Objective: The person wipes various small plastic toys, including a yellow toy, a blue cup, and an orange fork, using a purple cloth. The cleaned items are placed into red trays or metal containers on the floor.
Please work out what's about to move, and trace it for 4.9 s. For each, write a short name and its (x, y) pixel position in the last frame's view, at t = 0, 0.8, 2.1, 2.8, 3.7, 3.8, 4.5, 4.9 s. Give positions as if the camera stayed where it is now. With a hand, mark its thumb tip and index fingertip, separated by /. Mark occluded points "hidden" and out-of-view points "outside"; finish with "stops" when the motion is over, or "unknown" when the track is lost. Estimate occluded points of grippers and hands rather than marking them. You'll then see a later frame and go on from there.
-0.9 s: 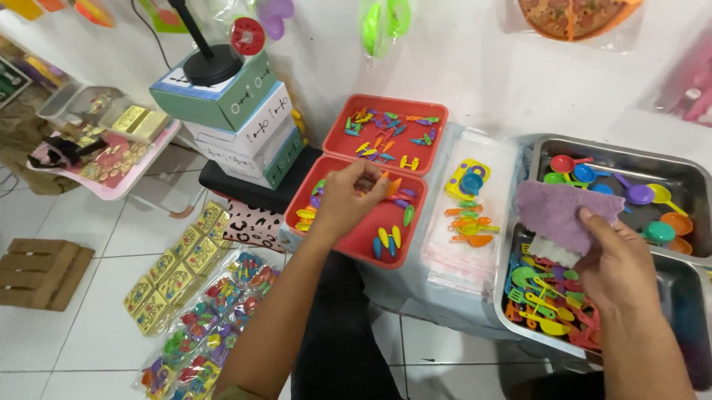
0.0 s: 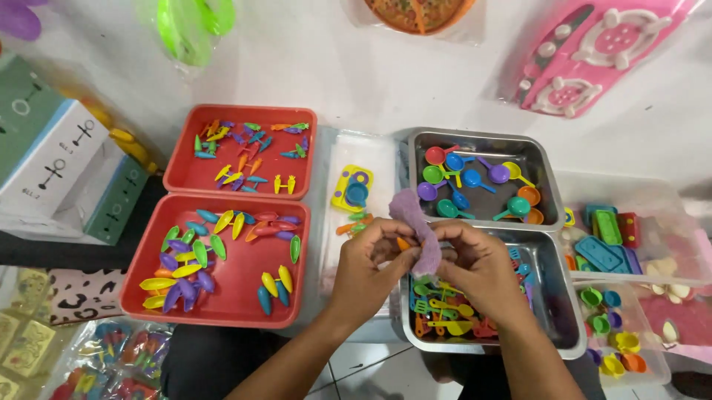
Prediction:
purple cloth: (417, 228) (440, 264) (428, 260) (439, 240) (437, 244) (440, 243) (421, 252) (448, 223)
small orange plastic toy: (403, 243) (399, 255) (396, 249) (398, 246) (412, 245) (409, 244) (392, 235) (382, 229)
left hand: (422, 254)/(416, 235) (401, 266)/(399, 250) (401, 266)/(403, 244) (398, 255)/(398, 245) (414, 263)/(415, 243) (414, 265)/(418, 245) (403, 246)/(401, 228) (378, 238)/(382, 225)
right hand: (425, 271)/(429, 249) (453, 263)/(431, 260) (414, 260)/(422, 247) (451, 236)/(449, 232) (423, 252)/(435, 238) (425, 250)/(436, 243) (408, 257)/(421, 260) (462, 216)/(457, 209)

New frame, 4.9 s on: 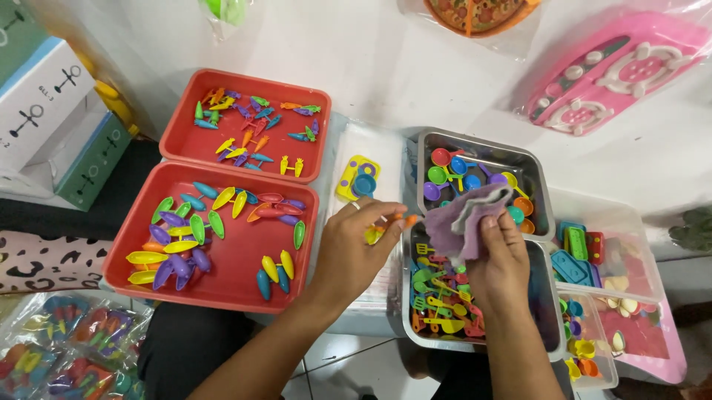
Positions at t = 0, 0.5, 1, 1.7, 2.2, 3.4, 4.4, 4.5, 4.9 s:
purple cloth: (464, 220) (453, 224) (456, 214) (409, 145) stops
small orange plastic toy: (406, 219) hidden hidden (361, 250) (377, 253) (351, 225) hidden hidden hidden
left hand: (400, 228)/(405, 215) (390, 227)/(394, 201) (383, 242)/(397, 204) (375, 290)/(373, 284) (371, 298)/(370, 287) (338, 253)/(343, 248) (345, 242)/(349, 236) (345, 245)/(349, 240) (346, 256)/(355, 246)
right hand: (485, 215)/(479, 207) (478, 222)/(475, 221) (483, 223)/(474, 212) (381, 253)/(376, 246) (399, 267)/(395, 253) (361, 251)/(360, 249) (368, 251)/(362, 242) (365, 252)/(360, 240) (367, 218)/(367, 209)

